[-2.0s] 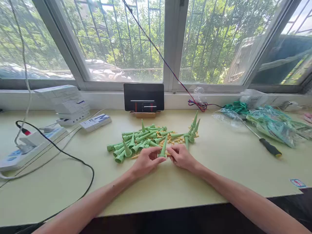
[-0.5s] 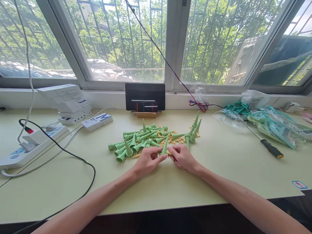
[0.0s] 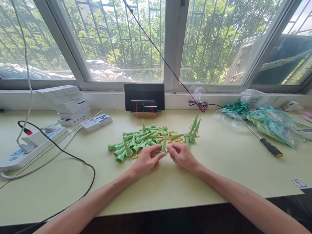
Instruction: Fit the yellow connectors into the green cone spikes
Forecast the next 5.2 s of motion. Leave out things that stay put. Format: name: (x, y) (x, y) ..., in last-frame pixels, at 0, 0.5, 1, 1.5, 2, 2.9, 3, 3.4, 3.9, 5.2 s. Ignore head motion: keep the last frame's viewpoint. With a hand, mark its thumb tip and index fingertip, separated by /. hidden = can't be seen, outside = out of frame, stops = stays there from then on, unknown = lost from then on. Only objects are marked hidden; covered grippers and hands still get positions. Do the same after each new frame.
green cone spike: (164, 146) (164, 147) (164, 148) (162, 144) (167, 156) stops
small yellow connector: (166, 151) (165, 153) (165, 154) (166, 149) (170, 162) stops
small yellow connector: hidden hidden hidden hidden hidden hidden hidden (173, 144) (172, 146) (165, 151)
left hand: (166, 153)/(168, 147) (166, 156)/(169, 156) (166, 157)/(168, 159) (164, 152)/(162, 142) (167, 159)/(169, 150) (161, 150)/(161, 153) (162, 151)/(161, 154) stops
right hand: (167, 147)/(171, 157) (165, 156)/(168, 157) (165, 157)/(170, 159) (170, 145)/(171, 149) (174, 141)/(175, 145) (176, 142)/(173, 139) (175, 143)/(171, 139) (176, 146)/(171, 143) (174, 146)/(172, 147) (166, 152)/(165, 153)

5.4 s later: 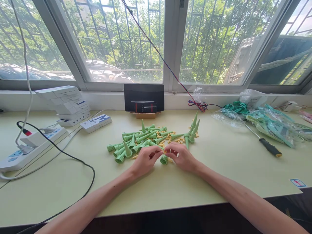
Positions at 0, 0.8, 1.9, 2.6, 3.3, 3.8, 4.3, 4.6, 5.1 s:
green cone spike: (165, 159) (165, 159) (165, 159) (166, 158) (166, 160) (162, 154) (159, 151) (158, 149) (156, 149)
small yellow connector: (170, 161) (170, 161) (170, 161) (171, 163) (170, 164) (167, 154) (163, 152) stops
small yellow connector: (164, 151) (164, 151) (169, 143) (169, 143) (170, 142) (169, 142) (168, 144) (167, 145) (166, 147)
left hand: (163, 152)/(163, 156) (162, 151)/(163, 155) (165, 155)/(164, 153) (167, 160)/(171, 160) (168, 163)/(170, 164) (165, 159)/(166, 156) (162, 156)/(163, 145) (162, 152)/(159, 135) (161, 150)/(156, 135)
right hand: (166, 153)/(165, 154) (166, 153)/(163, 153) (170, 145)/(168, 145) (170, 144)/(169, 145) (171, 144)/(170, 144) (170, 143)/(170, 144) (169, 145)/(168, 146) (169, 145)/(167, 147) (168, 147)/(167, 148)

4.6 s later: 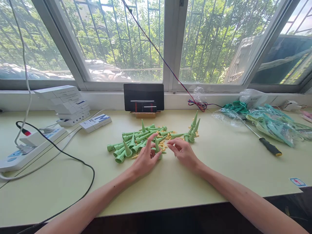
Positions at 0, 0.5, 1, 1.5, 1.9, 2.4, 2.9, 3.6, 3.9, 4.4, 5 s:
small yellow connector: (167, 144) (166, 146) (166, 147) (166, 149) (165, 150) stops
right hand: (169, 145)/(167, 146) (168, 147)/(167, 148) (168, 147)/(166, 148) (167, 149)/(166, 148) (165, 152)/(166, 152) (164, 152)/(166, 153) (165, 152)/(166, 152) (165, 152)/(166, 154) (165, 150)/(169, 157) (166, 150)/(171, 160) (165, 154)/(168, 158)

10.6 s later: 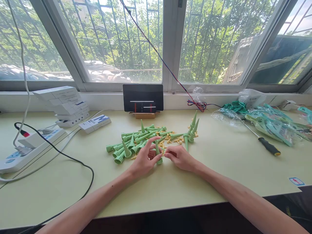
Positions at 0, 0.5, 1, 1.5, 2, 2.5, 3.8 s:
left hand: (163, 154)/(161, 139) (163, 154)/(162, 140) (164, 155)/(160, 138) (164, 153)/(162, 142) (164, 156)/(163, 155) stops

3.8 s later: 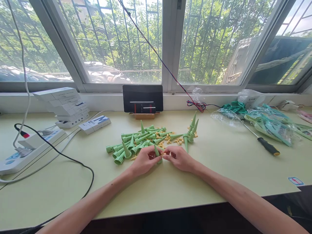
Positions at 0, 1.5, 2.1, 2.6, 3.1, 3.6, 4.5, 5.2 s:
left hand: (164, 156)/(164, 156) (164, 160)/(164, 160) (163, 159)/(164, 160) (162, 159)/(164, 160) (163, 158)/(165, 160) (165, 157)/(165, 157) (166, 158)/(164, 159) (162, 150)/(164, 148)
right hand: (163, 156)/(166, 159) (166, 157)/(172, 164) stops

